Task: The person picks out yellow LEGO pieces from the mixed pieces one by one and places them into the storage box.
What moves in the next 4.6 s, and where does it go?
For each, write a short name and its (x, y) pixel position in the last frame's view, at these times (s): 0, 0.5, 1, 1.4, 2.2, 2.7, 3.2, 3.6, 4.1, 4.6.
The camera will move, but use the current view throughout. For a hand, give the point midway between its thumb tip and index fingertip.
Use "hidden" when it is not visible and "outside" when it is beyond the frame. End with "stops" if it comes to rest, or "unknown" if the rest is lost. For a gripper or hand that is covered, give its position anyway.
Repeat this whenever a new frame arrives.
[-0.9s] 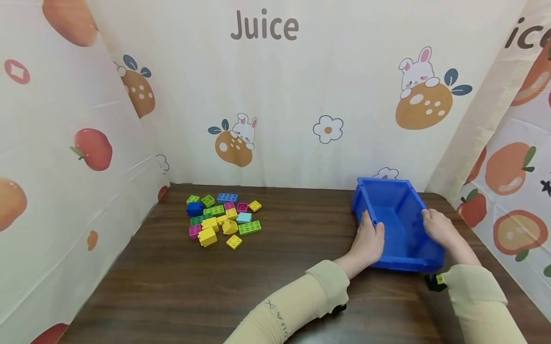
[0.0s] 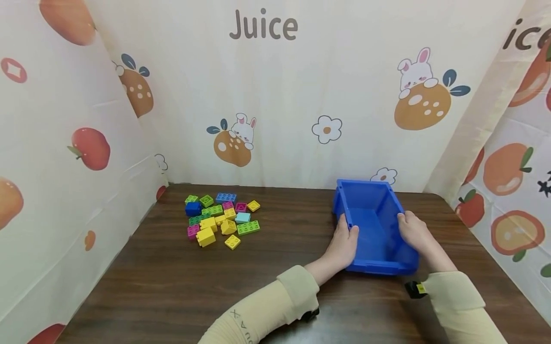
blue plastic storage box: (375, 227) (364, 226) (353, 226) (341, 226) (319, 231) (307, 233) stops
left hand: (352, 219) (342, 218) (329, 217) (316, 219) (292, 223) (280, 226) stops
right hand: (405, 215) (394, 215) (382, 214) (370, 214) (346, 219) (335, 220) (330, 222) (330, 205) (323, 200) (326, 199)

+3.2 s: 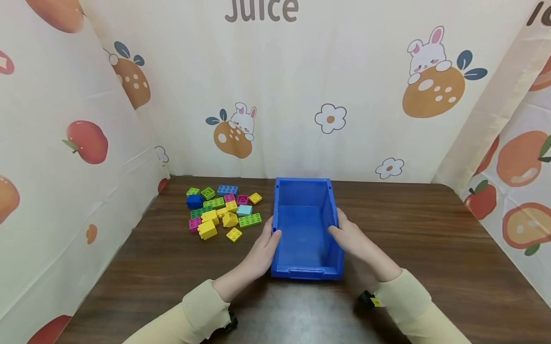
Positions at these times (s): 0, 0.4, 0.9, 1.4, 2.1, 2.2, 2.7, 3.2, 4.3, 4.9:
flat square yellow LEGO plate: (234, 234) (234, 234) (234, 234) (234, 234) (234, 234) (234, 234) (238, 233) (238, 234) (262, 216) (296, 220)
left hand: (278, 221) (279, 221) (280, 221) (278, 220) (240, 233) (237, 235) (238, 236) (237, 238) (266, 218) (300, 225)
right hand: (333, 216) (334, 199) (326, 193) (329, 192) stops

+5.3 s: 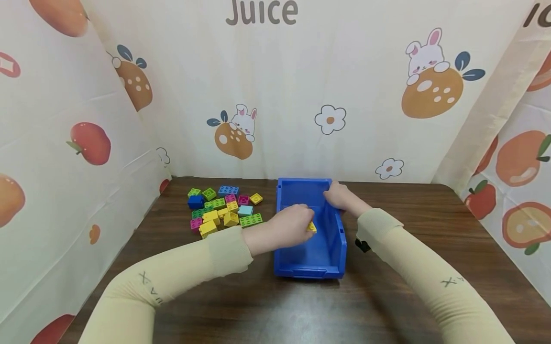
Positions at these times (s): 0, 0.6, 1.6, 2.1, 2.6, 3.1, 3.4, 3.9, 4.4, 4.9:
flat square yellow LEGO plate: (311, 227) (322, 248) (326, 252) (325, 252) (324, 250) (320, 248) stops
left hand: (314, 231) (323, 249) (325, 253) (325, 251) (326, 251) (325, 240) (321, 230) (303, 210) (267, 198) (233, 206)

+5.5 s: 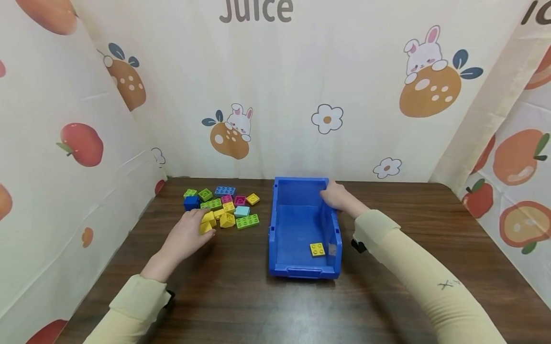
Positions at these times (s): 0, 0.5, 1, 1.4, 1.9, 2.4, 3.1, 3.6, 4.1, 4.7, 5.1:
tall yellow LEGO brick: (206, 227) (207, 227) (208, 228) (208, 229) (207, 226) (213, 220) (228, 196) (251, 196) (283, 197) (300, 211) (302, 222)
left hand: (210, 222) (208, 229) (208, 230) (207, 230) (207, 226) (214, 221) (228, 199) (254, 197) (286, 199) (304, 214) (305, 225)

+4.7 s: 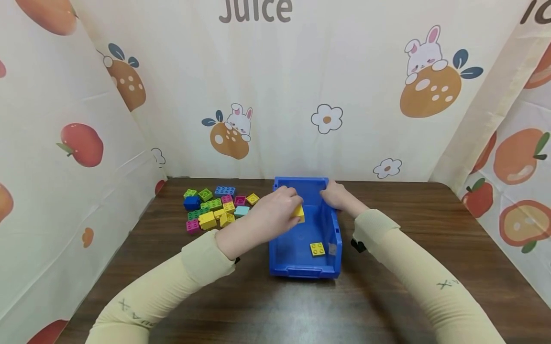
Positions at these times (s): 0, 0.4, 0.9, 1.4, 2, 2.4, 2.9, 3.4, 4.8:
tall yellow LEGO brick: (299, 213) (301, 224) (303, 235) (304, 245) hidden hidden hidden hidden (298, 250)
left hand: (303, 215) (305, 226) (307, 237) (307, 242) (307, 247) (308, 249) (309, 249) (310, 253) (295, 224)

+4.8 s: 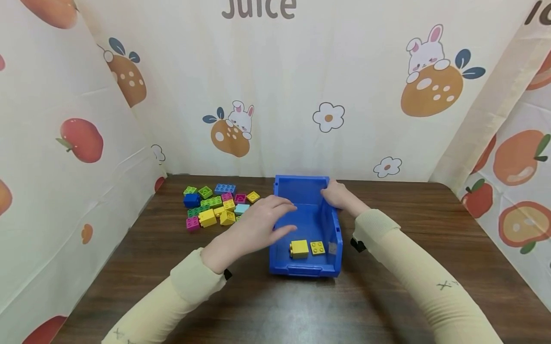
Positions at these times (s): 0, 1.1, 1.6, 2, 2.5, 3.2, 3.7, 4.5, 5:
yellow LEGO brick: (227, 218) (227, 218) (227, 218) (228, 217) (229, 217) (229, 218) (230, 217) (238, 211) (251, 206)
left hand: (297, 222) (237, 215) (230, 217) (228, 217) (228, 218) (227, 219) (227, 219) (237, 214) (250, 207)

